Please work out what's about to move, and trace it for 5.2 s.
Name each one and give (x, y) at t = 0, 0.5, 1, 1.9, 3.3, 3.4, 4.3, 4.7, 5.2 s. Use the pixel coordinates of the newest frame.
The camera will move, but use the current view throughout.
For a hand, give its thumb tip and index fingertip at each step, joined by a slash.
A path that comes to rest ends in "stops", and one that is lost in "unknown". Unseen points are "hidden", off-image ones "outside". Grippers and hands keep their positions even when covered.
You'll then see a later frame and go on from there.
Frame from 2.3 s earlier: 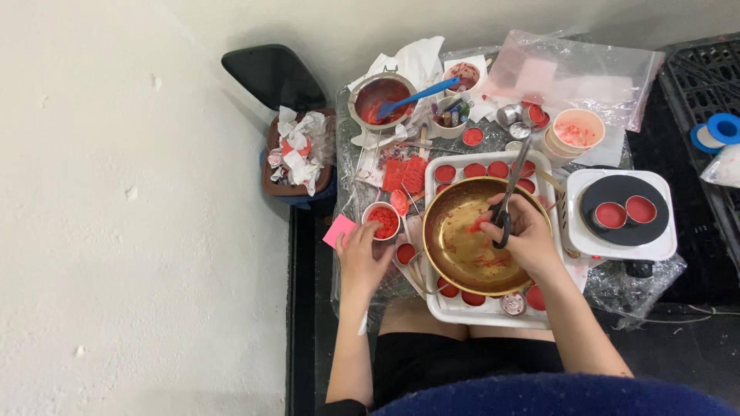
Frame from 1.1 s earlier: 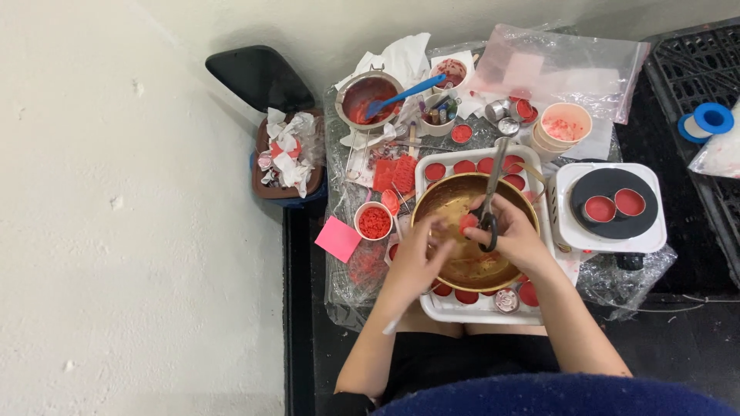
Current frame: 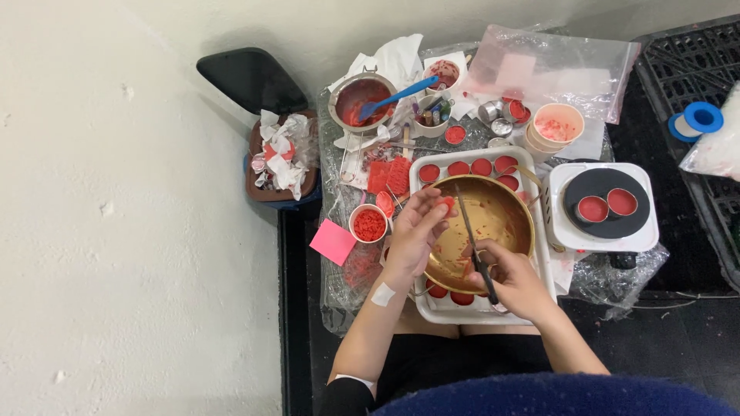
black-handled scissors: (474, 248) (472, 254) (474, 252) (481, 259) (489, 262) stops
small red wax piece: (447, 206) (449, 203) (452, 205) (445, 208) (442, 204) (445, 204) (455, 209) (461, 212) (461, 211)
left hand: (442, 209)/(440, 194) (440, 208)/(438, 195) (446, 209)/(439, 202) (440, 208)/(430, 190) (439, 210)/(444, 198) (443, 211)/(447, 195) (447, 212)/(445, 198) (450, 215)/(450, 208) (450, 220)/(451, 207)
right hand: (468, 277)/(468, 254) (465, 282)/(465, 261) (467, 282)/(465, 261) (481, 289)/(479, 265) (485, 298)/(485, 266) (486, 298)/(485, 265) (487, 300)/(487, 274) stops

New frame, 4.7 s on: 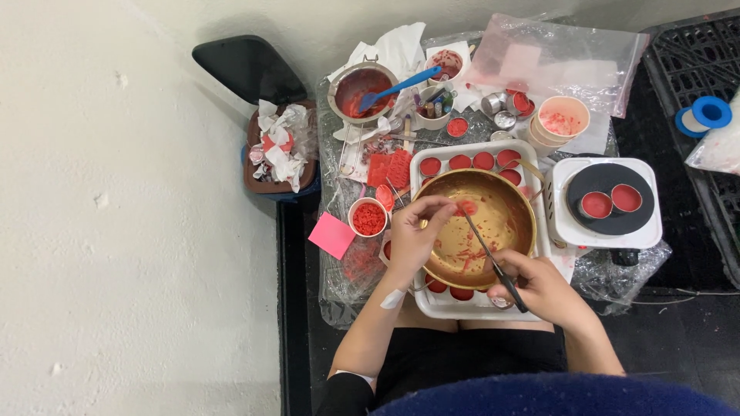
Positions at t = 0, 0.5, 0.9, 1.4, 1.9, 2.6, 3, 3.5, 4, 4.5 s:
black-handled scissors: (493, 259) (494, 259) (493, 261) (491, 262) (488, 256) (500, 221) (493, 203) (479, 210) (498, 197) (440, 223)
small red wax piece: (465, 208) (465, 206) (463, 212) (459, 214) (448, 217) (453, 226) (460, 229) (459, 231) (458, 233) (440, 227)
left hand: (454, 211)/(453, 203) (453, 216)/(455, 202) (449, 214)/(456, 203) (447, 216)/(447, 199) (442, 219)/(446, 201) (448, 231)/(447, 219) (453, 232)/(455, 222) (422, 223)/(427, 214) (434, 245)/(434, 228) (428, 242)/(431, 232)
right hand: (488, 294)/(488, 267) (491, 295)/(491, 268) (490, 299)/(490, 270) (486, 298)/(488, 264) (481, 289)/(488, 253) (473, 244)/(482, 227) (465, 234)/(474, 216) (468, 227)/(475, 210) (468, 222)/(481, 205) (459, 242)/(456, 222)

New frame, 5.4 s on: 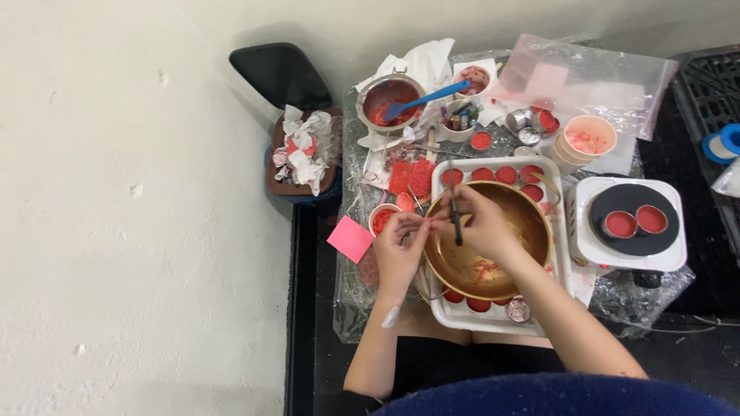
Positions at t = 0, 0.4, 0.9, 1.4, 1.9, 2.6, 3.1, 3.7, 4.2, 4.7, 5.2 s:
black-handled scissors: (454, 206) (528, 198) (522, 202) (520, 203) (509, 206) (514, 208) (502, 208) (512, 205) stops
small red wax piece: (430, 221) (480, 221) (477, 230) (472, 227) (477, 233) (472, 232) (477, 235) (473, 234) stops
left hand: (426, 226)/(420, 218) (463, 231)/(462, 223) (476, 237)/(470, 233) (467, 228)/(462, 225) (474, 235)/(472, 223) (464, 230)/(464, 223) (475, 240)/(469, 235) (415, 216)/(410, 209) (469, 240)/(465, 228) (467, 241)/(461, 242) (465, 237)/(463, 222)
right hand: (434, 228)/(443, 206) (488, 224)/(501, 208) (483, 231)/(496, 212) (483, 231)/(496, 212) (477, 237)/(491, 217) (478, 238)/(492, 217) (477, 241)/(487, 218) (477, 237)/(488, 219) (478, 236)/(486, 217) (474, 239)/(485, 220) (477, 233)/(488, 215)

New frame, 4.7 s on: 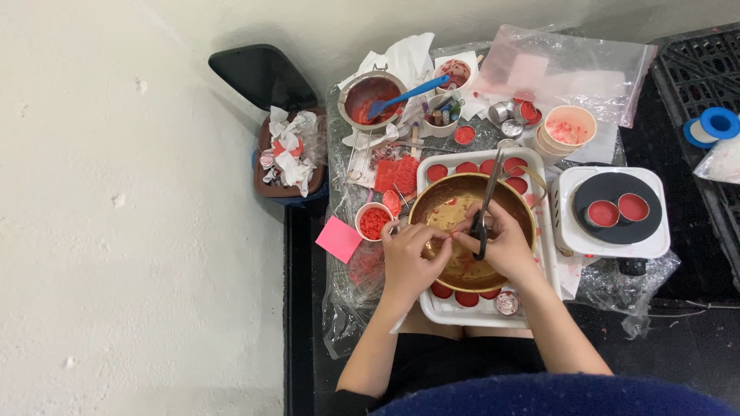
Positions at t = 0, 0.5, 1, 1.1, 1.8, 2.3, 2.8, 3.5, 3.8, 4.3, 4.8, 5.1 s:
black-handled scissors: (487, 203) (491, 201) (484, 202) (482, 202) (473, 206) (483, 204) (481, 203) (517, 208) (506, 217) (497, 215) (482, 216) (514, 199)
large red wax sheet: (406, 173) (406, 173) (406, 173) (406, 173) (406, 173) (406, 173) (406, 173) (406, 173) (406, 173) (403, 177) (408, 173) (450, 211)
left hand: (448, 239)/(443, 240) (445, 235)/(443, 221) (445, 238)/(446, 233) (446, 237)/(443, 235) (447, 242)/(449, 236) (440, 236)/(439, 233) (441, 238)/(437, 234) (378, 224)/(377, 217) (381, 227)/(378, 217) (406, 184)/(398, 165) (410, 182)/(403, 167) (452, 223)/(441, 202)
right hand: (457, 237)/(467, 217) (460, 231)/(470, 212) (455, 238)/(464, 215) (455, 237)/(463, 215) (454, 241)/(458, 217) (454, 239)/(463, 214) (455, 237)/(464, 215) (501, 228)/(504, 219) (487, 240)/(496, 227) (479, 249)/(490, 214) (470, 243)/(475, 219) (473, 228)/(486, 208)

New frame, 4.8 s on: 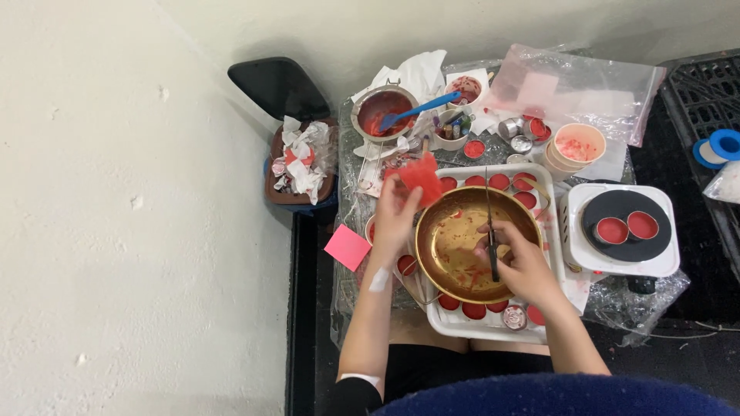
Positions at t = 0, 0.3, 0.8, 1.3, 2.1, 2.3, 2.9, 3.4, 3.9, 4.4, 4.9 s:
black-handled scissors: (490, 226) (522, 210) (484, 224) (494, 267) (490, 272) (488, 272) (484, 272) (481, 278) (483, 278) (487, 272) (487, 274)
large red wax sheet: (419, 180) (460, 220) (433, 212) (438, 211) (444, 215) (435, 211) (433, 205) (449, 208) (465, 212) (474, 206) (479, 223)
left hand: (420, 190)/(413, 175) (460, 232)/(450, 211) (429, 219)/(428, 205) (446, 223)/(434, 198) (453, 227)/(438, 203) (444, 223)/(429, 197) (443, 221)/(429, 198) (442, 224)/(436, 195) (448, 218)/(450, 192) (453, 232)/(442, 205) (452, 235)/(451, 207)
right hand: (477, 253)/(483, 229) (481, 238)/(494, 218) (471, 245)/(470, 228) (488, 294)/(490, 272) (487, 304)/(485, 282) (488, 306)/(483, 284) (486, 307)/(484, 288) (484, 315)/(479, 291) (485, 313)/(482, 292) (485, 308)/(484, 285) (491, 312)/(483, 291)

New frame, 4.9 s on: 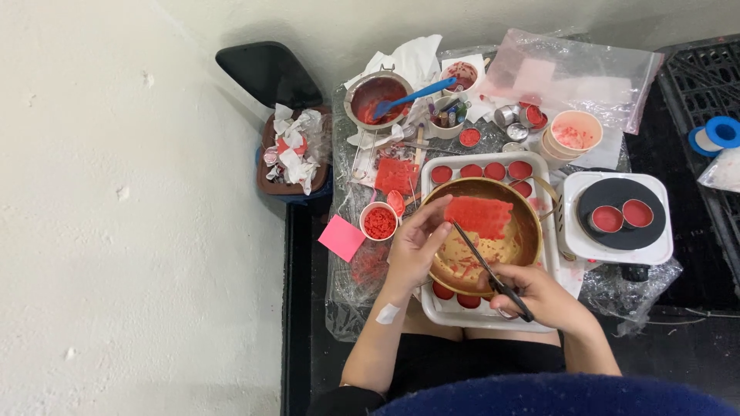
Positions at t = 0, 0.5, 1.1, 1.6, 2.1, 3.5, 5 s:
black-handled scissors: (486, 267) (489, 269) (495, 270) (496, 270) (499, 261) (520, 212) (481, 255)
large red wax sheet: (478, 216) (476, 220) (477, 225) (475, 227) (463, 226) (465, 228) (439, 208)
left hand: (450, 228)/(449, 199) (446, 229)/(450, 202) (455, 236)/(451, 213) (452, 233)/(452, 218) (442, 223)/(442, 210) (438, 228)/(443, 220) (451, 211)/(453, 203)
right hand: (489, 305)/(481, 283) (509, 304)/(485, 299) (500, 307)/(493, 297) (500, 308)/(497, 296) (500, 303)/(496, 278) (494, 232)/(494, 227) (466, 281)/(470, 270)

